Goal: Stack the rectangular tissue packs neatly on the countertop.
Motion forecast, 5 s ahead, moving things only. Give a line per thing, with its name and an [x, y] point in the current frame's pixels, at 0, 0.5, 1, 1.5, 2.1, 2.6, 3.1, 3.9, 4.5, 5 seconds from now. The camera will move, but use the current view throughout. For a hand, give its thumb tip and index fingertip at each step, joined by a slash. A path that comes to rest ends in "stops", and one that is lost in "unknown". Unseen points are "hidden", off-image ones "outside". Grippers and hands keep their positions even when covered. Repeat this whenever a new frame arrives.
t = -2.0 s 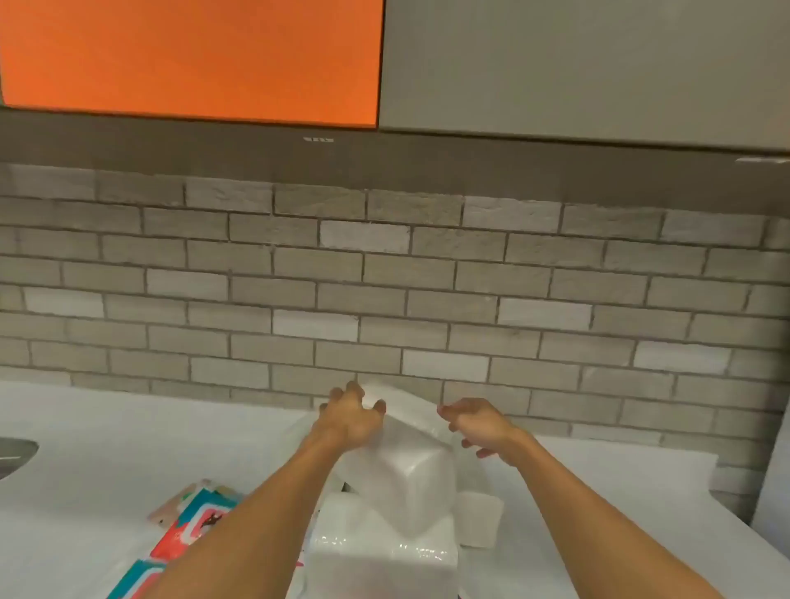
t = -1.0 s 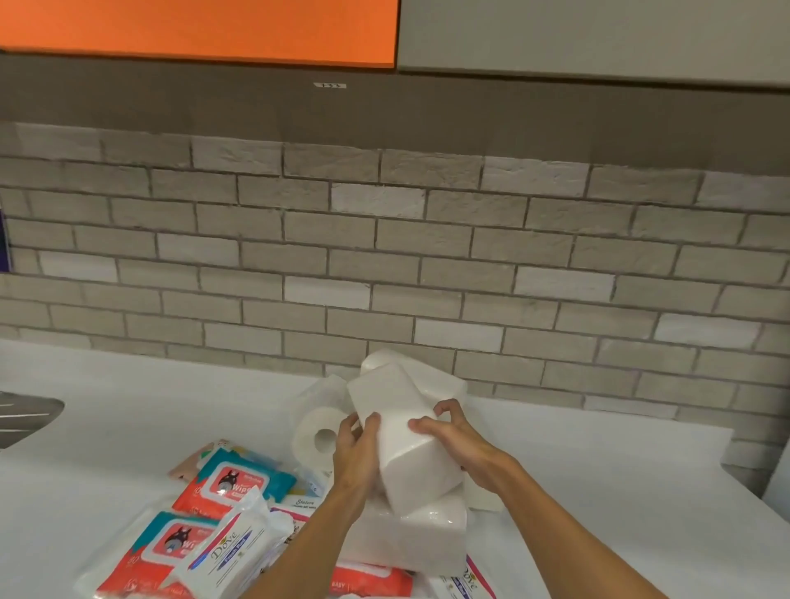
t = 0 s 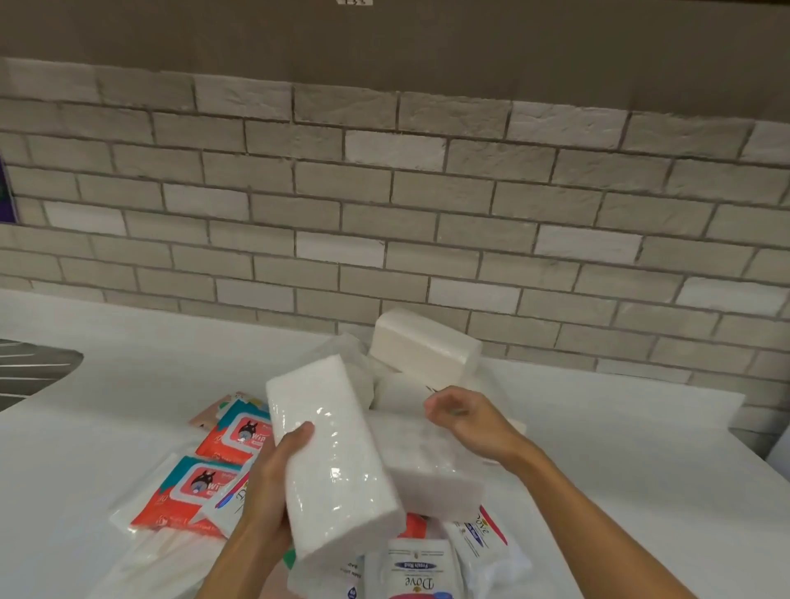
white rectangular tissue pack: [332, 463] [347, 495] [334, 499] [324, 504] [398, 434] [535, 429] [670, 430] [698, 419] [697, 435] [690, 445]
white rectangular tissue pack: [426, 467] [418, 480] [417, 491] [400, 491] [496, 443] [681, 458] outside [780, 431] [767, 436] [763, 439]
left hand: [319, 435]/[320, 425] [336, 469]/[317, 450] [316, 471]/[303, 458] [312, 474]/[299, 451] [395, 402]/[392, 374] [540, 399]/[515, 357] [680, 402]/[627, 365] [708, 389]/[657, 363] [704, 398]/[651, 382] [686, 403]/[641, 397]
right hand: [426, 410]/[424, 409] [416, 451]/[426, 444] [411, 452]/[414, 444] [404, 466]/[408, 429] [520, 442]/[533, 407] [686, 462]/[702, 440] outside [757, 425]/[753, 420] [764, 427]/[756, 427] [768, 430]/[761, 430]

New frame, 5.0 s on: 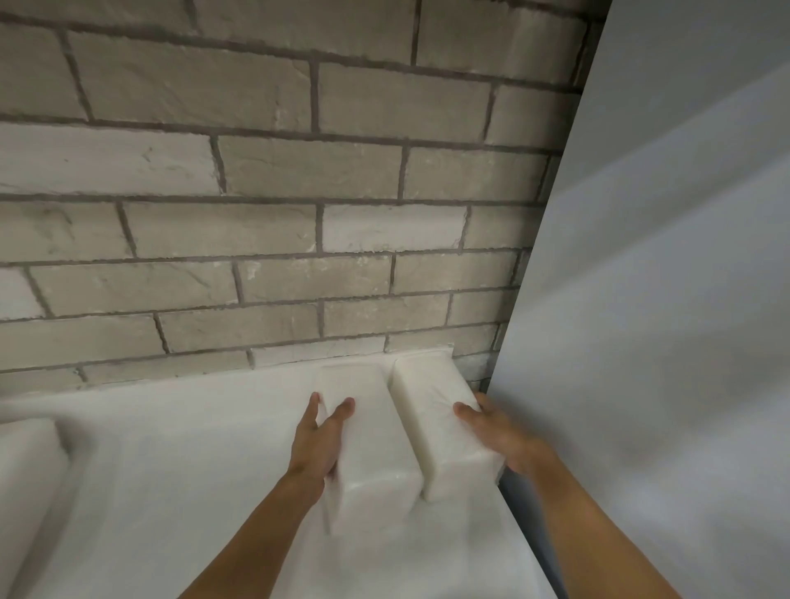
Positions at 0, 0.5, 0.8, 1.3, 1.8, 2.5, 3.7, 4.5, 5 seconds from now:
white rectangular tissue pack: [370, 451] [388, 441] [390, 437] [393, 432] stops
white rectangular tissue pack: [27, 488] [27, 488] [27, 488] [27, 488] [27, 488] [27, 488] hidden [6, 521] outside
left hand: [352, 401]/[319, 393] [372, 391]/[351, 392] [374, 387]/[349, 391] [323, 399]/[311, 385] [115, 457]/[122, 418] outside outside outside outside
right hand: [457, 404]/[458, 399] [460, 402]/[462, 397] [462, 398]/[464, 397] [440, 406]/[459, 380] [223, 477]/[227, 447] outside outside outside outside

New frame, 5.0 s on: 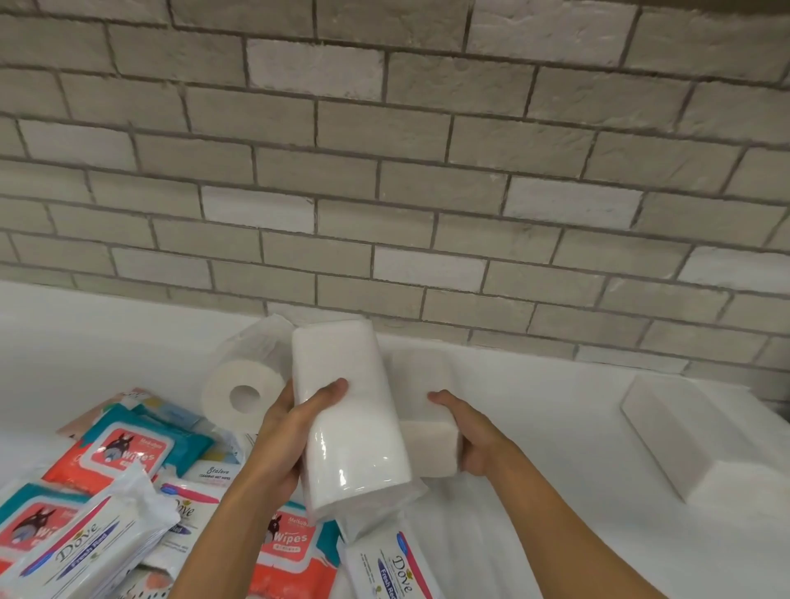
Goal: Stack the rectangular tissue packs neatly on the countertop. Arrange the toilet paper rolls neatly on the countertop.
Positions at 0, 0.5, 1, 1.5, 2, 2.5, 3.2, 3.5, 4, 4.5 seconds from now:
white rectangular tissue pack: [351, 417] [407, 413] [557, 425] [678, 426] [694, 410] [696, 408] [688, 405] [684, 402] [689, 389] [689, 389]
white rectangular tissue pack: [425, 414] [510, 416] [741, 444] outside outside outside outside outside outside outside
left hand: [347, 390]/[333, 375] [412, 396]/[401, 376] [599, 408]/[580, 391] [757, 401]/[721, 388] [787, 386]/[709, 375] [755, 370]/[724, 392] [751, 353]/[683, 375] [719, 348]/[682, 374] [678, 369]/[650, 364] [537, 399]/[525, 382]
right hand: [421, 395]/[423, 414] [524, 420]/[531, 410] [781, 447]/[760, 436] outside outside outside outside outside outside [642, 414]/[633, 407]

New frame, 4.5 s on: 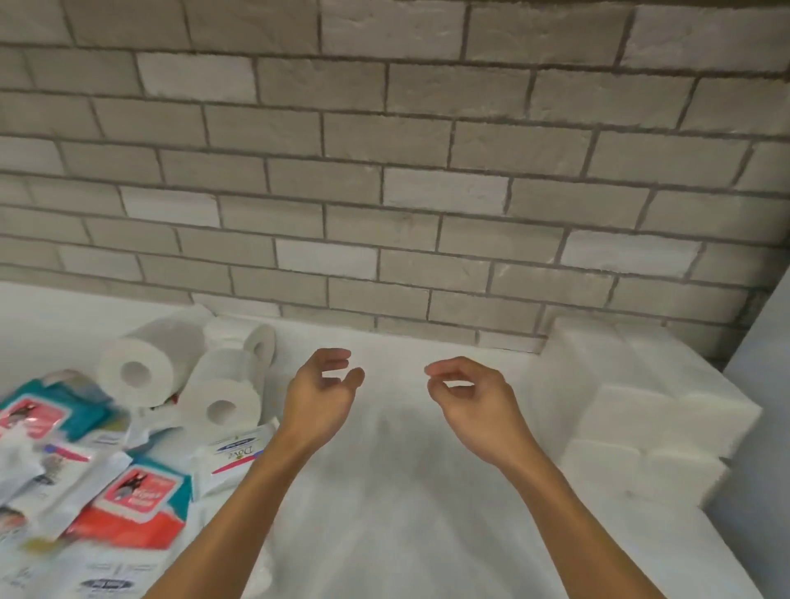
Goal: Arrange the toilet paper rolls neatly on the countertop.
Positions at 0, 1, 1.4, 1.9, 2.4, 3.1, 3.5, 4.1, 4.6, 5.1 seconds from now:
white toilet paper roll: [222, 395] [247, 398] [258, 386] [219, 374] [123, 372] [42, 386] [42, 375] [156, 375] [324, 383] [390, 367]
white toilet paper roll: [146, 366] [146, 366] [146, 366] [146, 366] [146, 368] [147, 373] [156, 373] [298, 364] [449, 394] [493, 384]
left hand: [357, 369]/[352, 354] [181, 379]/[186, 377] [175, 377]/[189, 373] [137, 336]/[173, 346] [23, 342]/[88, 341] outside/[23, 357] outside/[33, 350] [73, 356]/[140, 334] [321, 375]/[293, 316] [415, 373]/[361, 322]
right hand: [434, 380]/[426, 373] [213, 351]/[257, 381] [206, 371]/[262, 372] [160, 358]/[203, 350] [161, 329]/[162, 351] [105, 323]/[158, 358] [128, 330]/[157, 355] [263, 359]/[314, 349] [423, 392]/[486, 368] [462, 393]/[528, 369]

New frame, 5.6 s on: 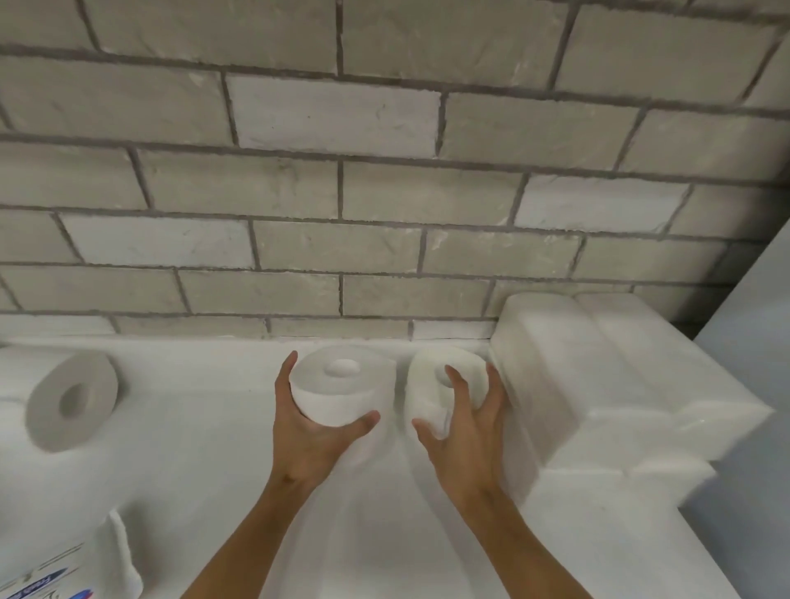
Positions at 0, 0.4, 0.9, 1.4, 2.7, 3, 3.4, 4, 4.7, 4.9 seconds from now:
white toilet paper roll: [343, 395] [348, 394] [367, 393] [372, 392] stops
white toilet paper roll: [444, 389] [448, 389] [451, 390] [453, 389] [468, 388] stops
white toilet paper roll: [52, 398] [52, 398] [52, 398] [52, 398] [52, 398] [52, 398] [26, 395] [66, 391] outside outside
left hand: [380, 420]/[300, 352] [387, 422]/[311, 364] [405, 416]/[328, 364] [409, 421]/[334, 363] outside outside outside outside outside outside
right hand: [418, 419]/[448, 368] [432, 396]/[433, 380] [437, 398]/[432, 372] [433, 405]/[432, 371] outside outside outside [8, 452]/outside outside outside

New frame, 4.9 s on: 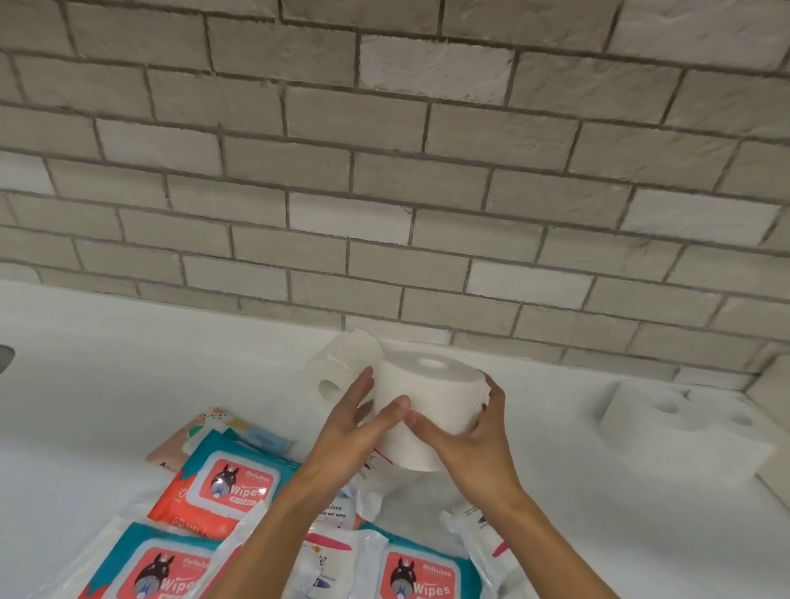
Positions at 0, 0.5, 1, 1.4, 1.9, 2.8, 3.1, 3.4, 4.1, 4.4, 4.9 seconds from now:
white toilet paper roll: [428, 408] [340, 435] [267, 429] [242, 435] [271, 422] [652, 423] [745, 430] outside [782, 388] outside outside
white toilet paper roll: [342, 371] [342, 371] [347, 372] [340, 383] [387, 375] outside outside outside outside outside outside
left hand: [409, 398]/[379, 362] [347, 444]/[319, 369] [275, 426]/[247, 377] [245, 437]/[226, 390] [274, 419]/[248, 371] [711, 432]/[607, 367] outside/[699, 374] outside/[735, 363] outside/[728, 358] outside/[727, 364] outside
right hand: [405, 417]/[470, 364] [377, 396]/[369, 377] [342, 323]/[375, 357] [325, 344]/[395, 361] [389, 356]/[421, 362] outside outside outside outside outside outside

